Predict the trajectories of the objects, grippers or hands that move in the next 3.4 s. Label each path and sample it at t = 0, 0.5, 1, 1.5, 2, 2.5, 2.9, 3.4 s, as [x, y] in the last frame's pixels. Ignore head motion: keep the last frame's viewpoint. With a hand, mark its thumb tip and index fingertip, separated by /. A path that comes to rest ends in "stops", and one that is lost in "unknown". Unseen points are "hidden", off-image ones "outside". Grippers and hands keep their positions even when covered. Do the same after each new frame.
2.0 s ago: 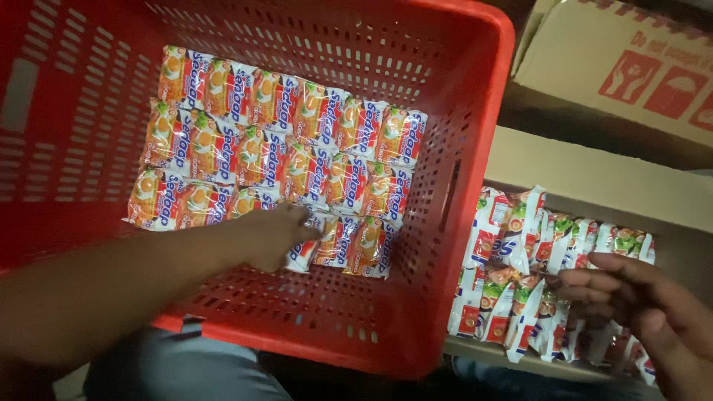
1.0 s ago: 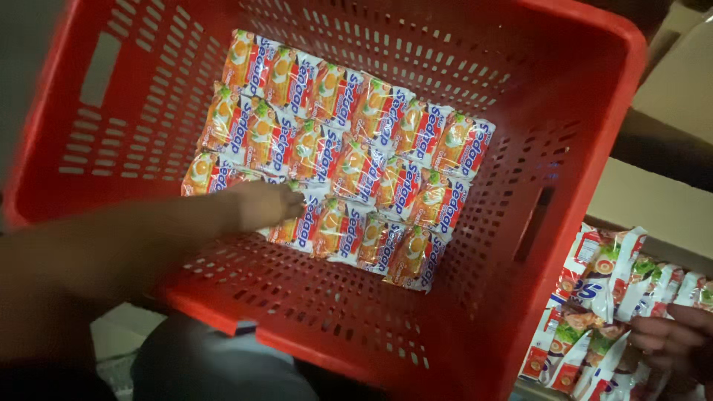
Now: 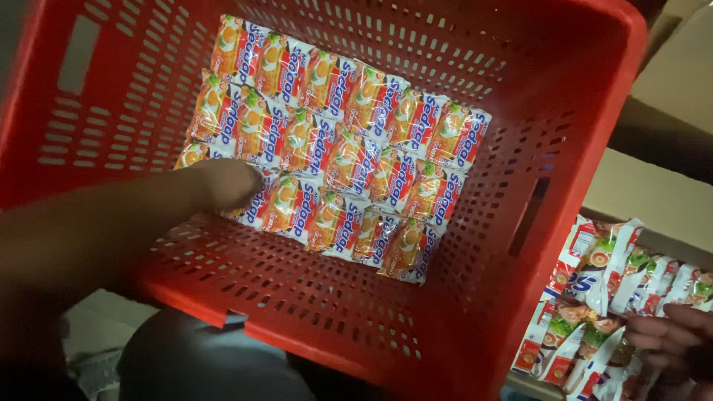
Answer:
Sedaap instant noodle packet: [603, 264] [603, 264] [603, 264] [603, 264] [603, 264] [603, 264] [593, 253] [609, 377]
left hand: [246, 209]/[243, 207] [213, 180]/[219, 176] [308, 237]/[318, 226] [311, 245]/[342, 232] [426, 249]/[432, 196] [437, 308]/[438, 265] [454, 260]/[456, 224] outside/[614, 300]
right hand: [693, 331]/[664, 306] [692, 366]/[666, 316] [696, 394]/[664, 317] outside/[673, 321] outside [665, 287]/[655, 264] [605, 293]/[608, 275] outside/[614, 347]

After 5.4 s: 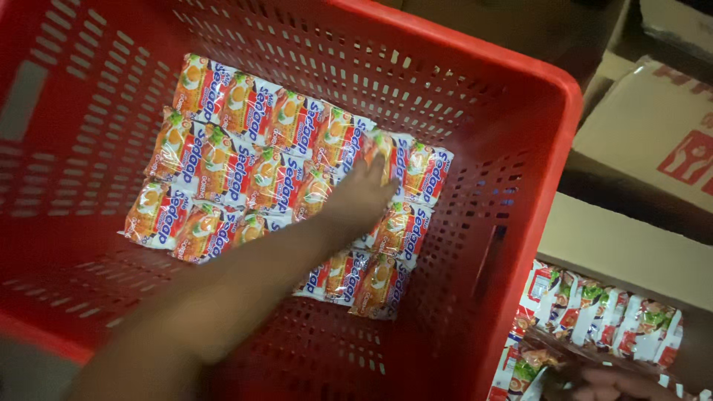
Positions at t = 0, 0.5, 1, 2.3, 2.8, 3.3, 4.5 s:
Sedaap instant noodle packet: hidden hidden hidden [580, 327] [609, 295] [600, 373] [453, 315]
left hand: [373, 218]/[395, 181] [360, 208]/[385, 167] [370, 188]/[412, 163] [431, 371]/[417, 337] [448, 336]/[454, 270] [525, 334]/[500, 324] [398, 319]/[407, 256]

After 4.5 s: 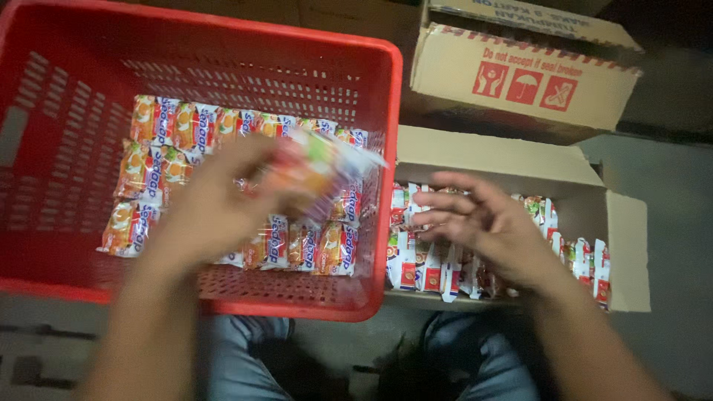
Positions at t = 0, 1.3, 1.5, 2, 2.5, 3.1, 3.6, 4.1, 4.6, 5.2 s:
Sedaap instant noodle packet: [315, 175] [313, 194] [305, 191] stops
Sedaap instant noodle packet: [600, 273] [600, 273] [600, 273] [600, 273] [600, 273] [600, 273] [592, 271] [644, 262] [459, 248] [410, 268]
left hand: [293, 197]/[296, 164] [317, 233]/[337, 211] [308, 223]/[324, 203] [317, 224]/[317, 196] [293, 212]/[318, 190] [321, 268]/[307, 270] [345, 238]/[328, 248] [338, 233]/[336, 222] [415, 269]/[418, 238] [382, 272]/[398, 220]
right hand: [449, 234]/[435, 187] [545, 271]/[520, 237] [546, 271]/[520, 237] [548, 277]/[524, 239] [534, 252]/[518, 220] [609, 256]/[607, 253] [572, 298]/[600, 306] [678, 289]/[695, 295] [522, 276]/[501, 261] [447, 253]/[436, 238]

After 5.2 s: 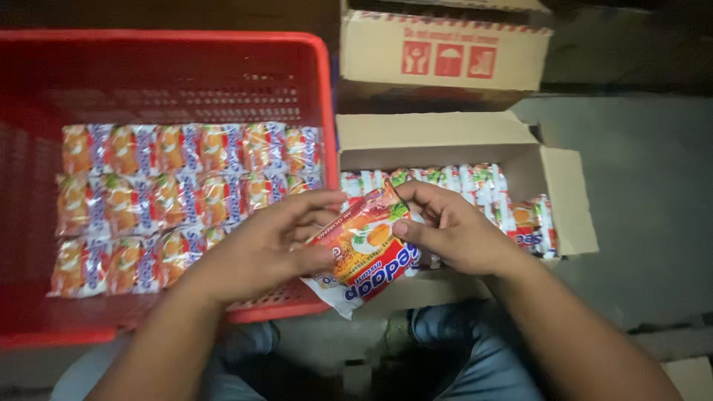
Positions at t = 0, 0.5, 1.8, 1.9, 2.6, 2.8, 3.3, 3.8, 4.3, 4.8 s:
Sedaap instant noodle packet: [362, 250] [90, 153] [271, 259] [274, 257] [273, 255] [272, 257] [265, 252] stops
left hand: [332, 258]/[345, 206] [93, 193]/[35, 144] [237, 278]/[254, 272] [266, 275]/[284, 268] [266, 269]/[286, 248] [263, 269]/[290, 250] [196, 262]/[200, 254] [227, 245]/[210, 252] [311, 270]/[302, 278] [324, 253]/[330, 250]
right hand: [396, 229]/[385, 218] [467, 194]/[438, 185] [482, 228]/[456, 209] [488, 232]/[461, 211] [521, 220]/[501, 230] [518, 227]/[500, 233] [533, 197]/[509, 197] [543, 197]/[542, 195] [564, 222]/[568, 232] [549, 225]/[558, 230]

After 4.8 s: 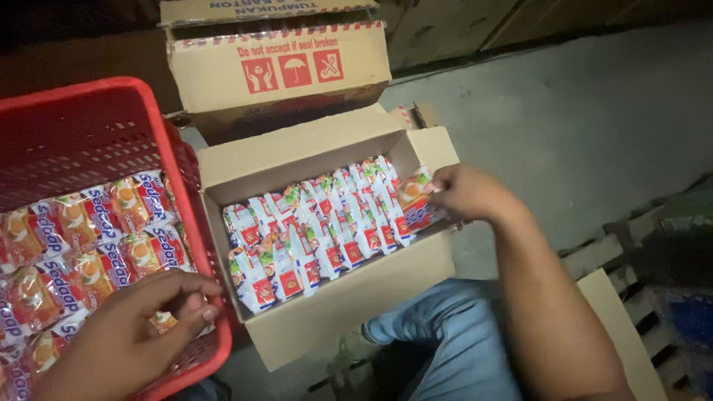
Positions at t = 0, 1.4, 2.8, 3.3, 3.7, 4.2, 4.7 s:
Sedaap instant noodle packet: [420, 200] [121, 234] [162, 195] [175, 195] [176, 191] [179, 190] [171, 189]
left hand: [207, 309]/[218, 301] [92, 283]/[76, 234] [194, 236]/[173, 190] [206, 222]/[200, 188] [206, 222]/[199, 185] [193, 220]/[196, 192] [179, 227]/[196, 195]
right hand: [436, 203]/[444, 205] [292, 207]/[284, 213] [380, 227]/[364, 219] [378, 232]/[362, 226] [379, 241]/[361, 231] [375, 247]/[357, 233] [371, 244]/[354, 230]

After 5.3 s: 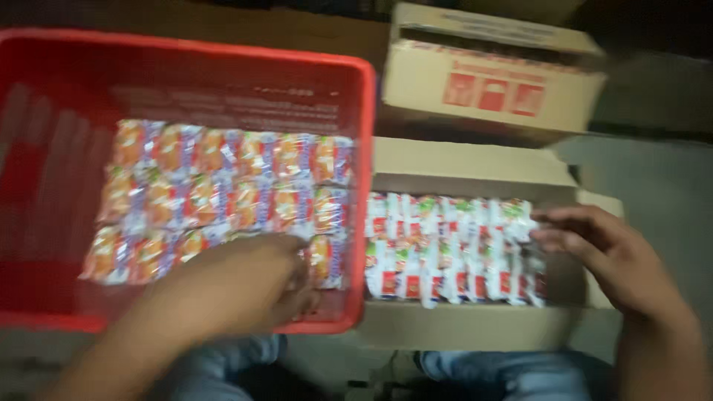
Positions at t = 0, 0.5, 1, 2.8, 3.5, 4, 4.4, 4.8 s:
Sedaap instant noodle packet: [534, 275] [534, 275] [532, 272] [109, 225] [328, 217] stops
left hand: [318, 297]/[291, 295] [302, 240]/[298, 243] [302, 223]/[298, 207] [96, 204]/[111, 199] [321, 238]/[321, 249] [329, 260]/[336, 208] [327, 252]/[339, 213] [326, 243]/[346, 220]
right hand: [563, 239]/[550, 223] [528, 258]/[535, 240] [518, 277]/[515, 255] [498, 292]/[470, 250] [501, 302]/[476, 269] [495, 310]/[464, 276] [493, 313]/[461, 281] [489, 315]/[461, 288]

